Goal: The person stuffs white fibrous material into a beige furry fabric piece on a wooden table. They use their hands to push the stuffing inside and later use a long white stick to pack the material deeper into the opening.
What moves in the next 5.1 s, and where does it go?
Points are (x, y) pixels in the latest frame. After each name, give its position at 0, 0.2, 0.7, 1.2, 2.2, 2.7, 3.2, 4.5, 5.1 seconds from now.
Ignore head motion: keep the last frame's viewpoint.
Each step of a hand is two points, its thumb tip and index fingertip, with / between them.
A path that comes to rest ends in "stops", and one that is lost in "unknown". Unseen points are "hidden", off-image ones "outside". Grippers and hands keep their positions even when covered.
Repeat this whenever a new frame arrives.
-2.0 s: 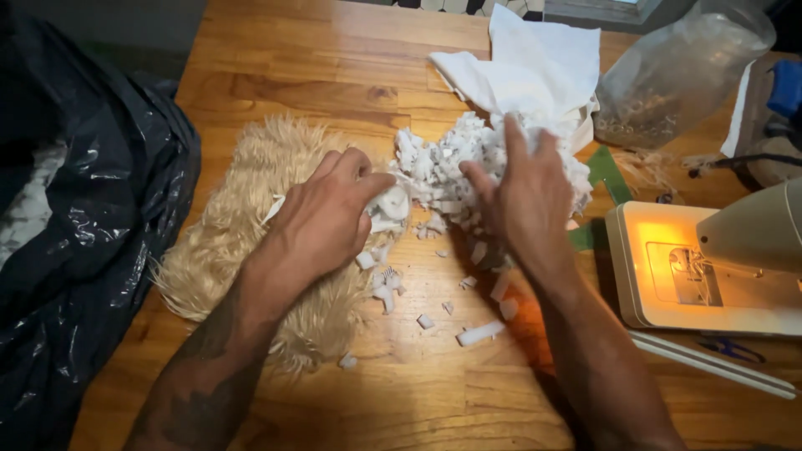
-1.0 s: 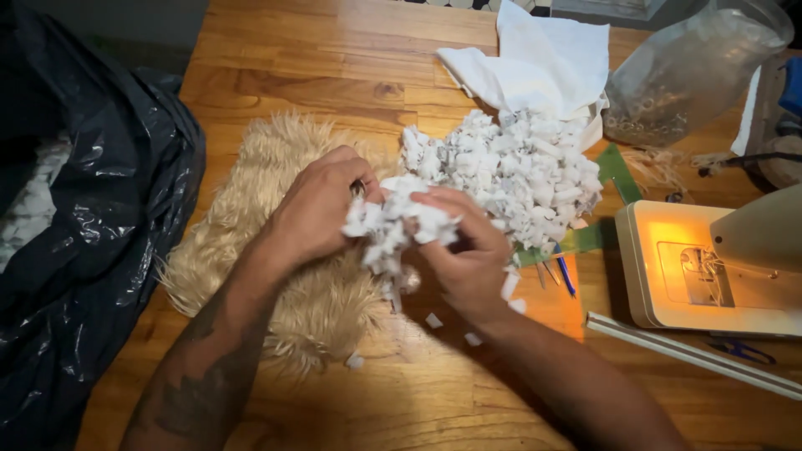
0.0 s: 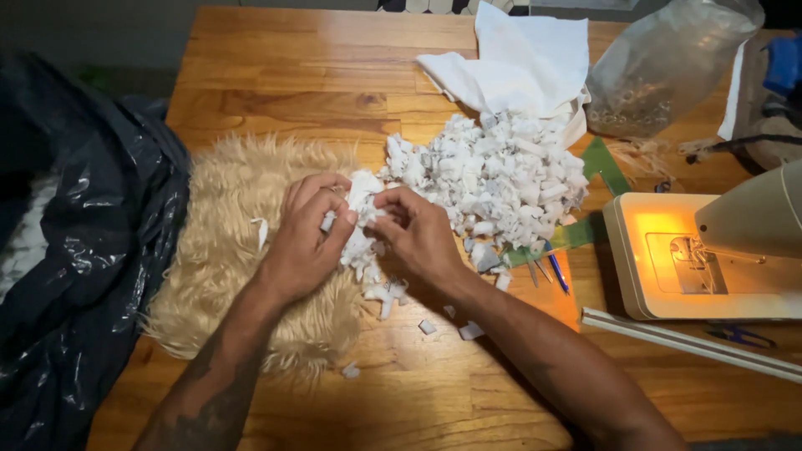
beige furry fabric cover: (263, 257) (254, 255) (256, 257) (257, 255) (250, 263) (250, 260) (251, 258) (282, 268) (282, 257)
left hand: (355, 211)/(343, 220) (346, 214)/(337, 222) (346, 220)/(337, 225) (338, 205)/(332, 213) (348, 224)/(337, 227) (334, 207)/(323, 210) (334, 210)/(315, 212) (297, 197)/(284, 207) (319, 234)/(313, 225)
right hand: (371, 220)/(369, 203) (361, 207)/(372, 186) (357, 215)/(374, 187) (338, 265)/(326, 232) (357, 263)/(346, 241) (362, 252)/(335, 224) (369, 250)/(351, 224) (365, 246)/(369, 246) (368, 243)/(362, 228)

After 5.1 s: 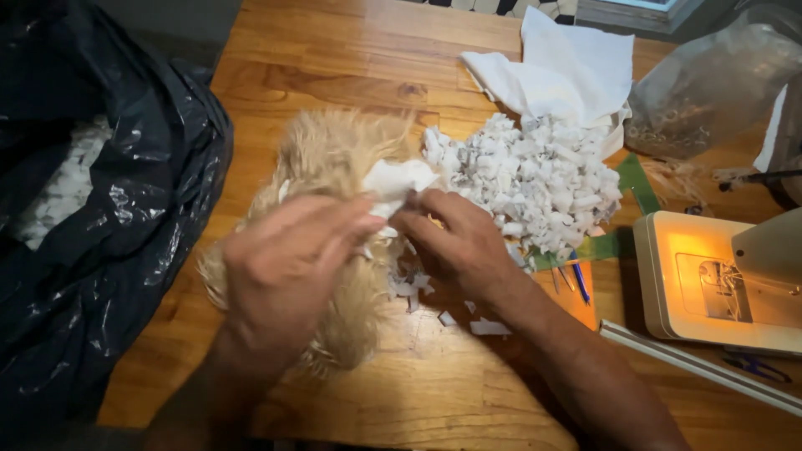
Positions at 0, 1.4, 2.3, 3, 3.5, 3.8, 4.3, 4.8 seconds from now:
beige furry fabric cover: (320, 232) (290, 209) (301, 219) (306, 173) (333, 174) (323, 191) stops
left hand: (371, 209)/(367, 199) (313, 207)/(332, 200) (343, 224)/(348, 218) (333, 221)/(365, 184) (375, 220)/(373, 224) (386, 231)/(385, 238) (388, 235)/(383, 246) (376, 235)/(372, 239)
right hand: (404, 228)/(401, 213) (387, 292)/(397, 206) (381, 382)/(370, 330) (368, 359)/(369, 355) (420, 202)/(410, 196) (415, 215)/(394, 200) (422, 211)/(410, 192) (445, 241)/(381, 199)

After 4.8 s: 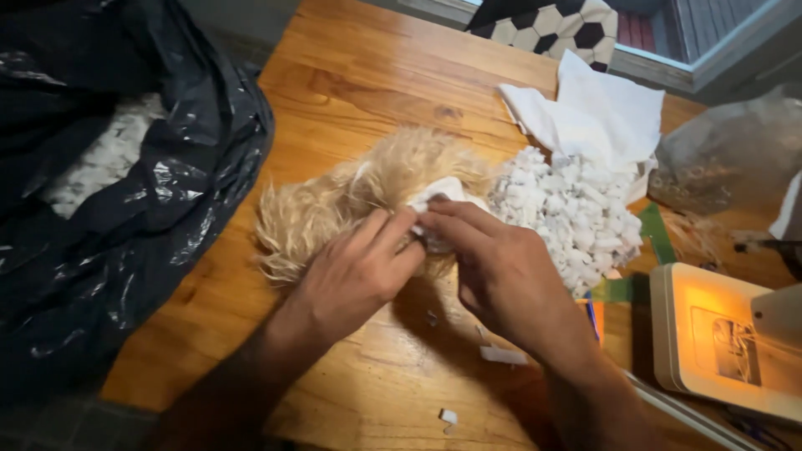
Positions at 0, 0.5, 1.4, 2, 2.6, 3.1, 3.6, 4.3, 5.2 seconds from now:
beige furry fabric cover: (370, 203) (366, 203) (381, 197) (379, 194) (374, 202) (369, 198) (391, 197) (396, 193) (387, 196)
long white stick: (689, 416) (689, 416) (709, 426) outside (573, 274) (580, 243) (624, 227) (541, 264) (619, 330)
left hand: (410, 251)/(405, 254) (404, 246)/(400, 251) (389, 239)/(407, 228) (385, 226)/(414, 218) (412, 238)/(417, 247) (414, 231)/(421, 236) (428, 227)/(433, 231) (425, 227)/(428, 238) (420, 223)/(421, 232)
right hand: (476, 266)/(422, 217) (464, 258)/(419, 220) (677, 407)/(679, 422) outside (508, 250)/(520, 242) (522, 234)/(523, 219) (549, 216)/(563, 215) (507, 242)/(508, 225) (593, 339)/(620, 329)

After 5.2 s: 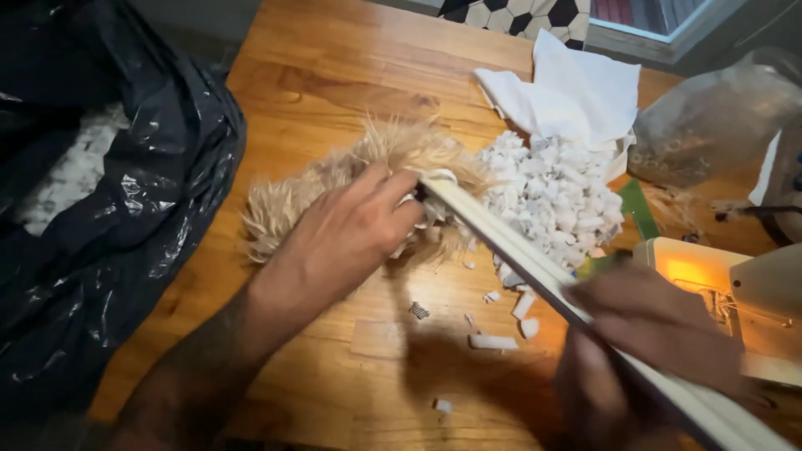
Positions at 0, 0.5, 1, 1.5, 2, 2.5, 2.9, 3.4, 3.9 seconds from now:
beige furry fabric cover: (357, 194) (354, 196) (358, 178) (357, 178) (353, 176) (341, 175) (350, 180) (356, 188) (350, 191)
long white stick: (583, 313) (631, 299) (389, 353) stops
pile of white stuffing: (551, 198) (551, 198) (551, 198) (540, 195) (529, 195) (553, 196) stops
handful of white stuffing: hidden hidden hidden hidden (557, 179) (469, 189) (429, 201) (424, 210) (429, 223)
left hand: (393, 219)/(395, 228) (373, 210)/(384, 209) (366, 191)/(383, 191) (360, 198)/(377, 197) (356, 202)/(386, 198) (388, 215)/(398, 205) (383, 218)/(391, 210) (387, 216)/(396, 229) (385, 222)/(389, 227)
right hand: (564, 321)/(589, 310) (620, 297)/(624, 303) (407, 322)/(406, 364) (506, 227)/(552, 158) (551, 204)/(580, 172) (459, 221)/(473, 188) (429, 223)/(425, 201) (433, 242)/(435, 235) (447, 254)/(433, 179)

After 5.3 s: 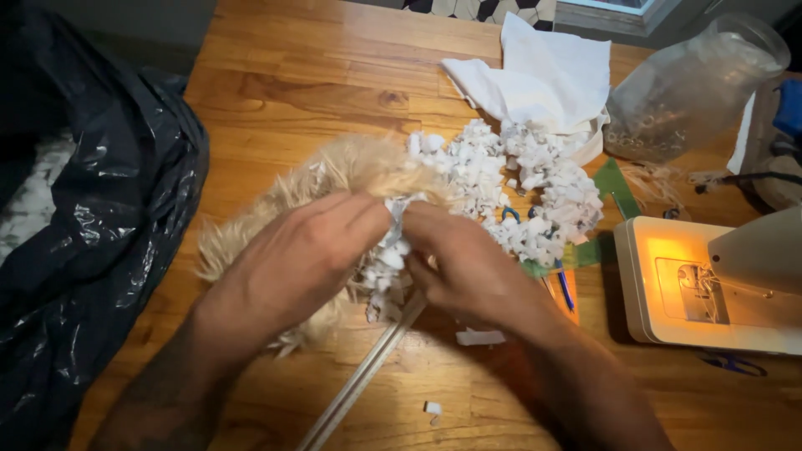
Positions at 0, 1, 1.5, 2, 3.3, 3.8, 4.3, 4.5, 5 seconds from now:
beige furry fabric cover: (320, 219) (317, 222) (324, 227) (330, 224) (309, 203) (312, 233) (312, 231) (310, 232) (299, 226)
handful of white stuffing: (391, 248) (375, 232) (382, 250) hidden hidden hidden hidden hidden hidden
left hand: (354, 235)/(379, 234) (344, 221)/(359, 226) (342, 226)/(363, 241) (336, 231)/(341, 218) (284, 199)/(293, 196) (311, 226)/(365, 205) (336, 259)/(363, 228) (375, 258)/(362, 230) (347, 235)/(343, 241)
right hand: (413, 259)/(391, 239) (431, 252)/(397, 225) (407, 270)/(373, 219) (413, 245)/(401, 226) (472, 243)/(470, 236) (373, 221)/(387, 184) (421, 185)/(421, 192) (425, 178)/(425, 184) (429, 233)/(397, 213)

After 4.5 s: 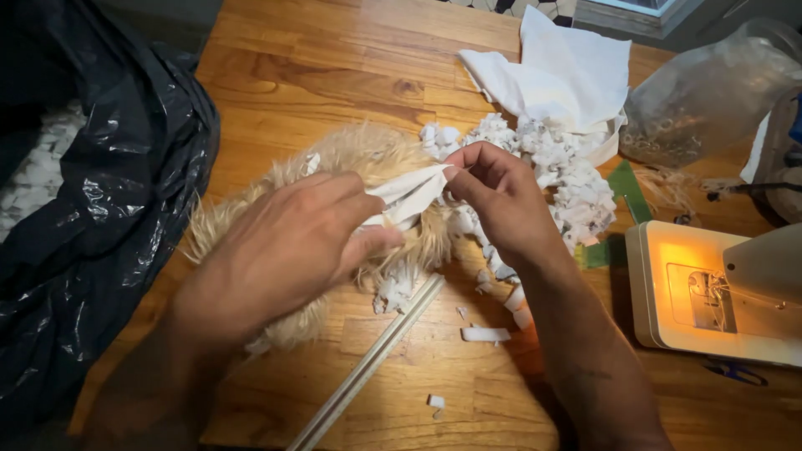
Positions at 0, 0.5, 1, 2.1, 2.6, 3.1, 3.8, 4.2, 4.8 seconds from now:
beige furry fabric cover: (326, 219) (316, 213) (320, 205) (296, 195) (301, 199) (300, 203) (305, 192) (300, 192) (316, 194)
pile of white stuffing: (554, 184) (554, 184) (554, 184) (554, 184) (554, 184) (514, 191) (518, 154) (484, 159) (512, 209)
left hand: (392, 249)/(377, 220) (364, 225)/(359, 230) (356, 225)/(362, 201) (358, 199)/(364, 165) (364, 209)/(358, 177) (338, 208)/(329, 208) (347, 197)/(367, 150) (349, 207)/(356, 175) (355, 214)/(349, 204)
right hand: (444, 170)/(444, 176) (447, 227)/(417, 205) (419, 239)/(407, 219) (408, 211)/(398, 190) (406, 217)/(378, 200) (498, 109)/(530, 107) (529, 139)/(534, 106) (496, 188)/(503, 105) (456, 243)/(462, 206)

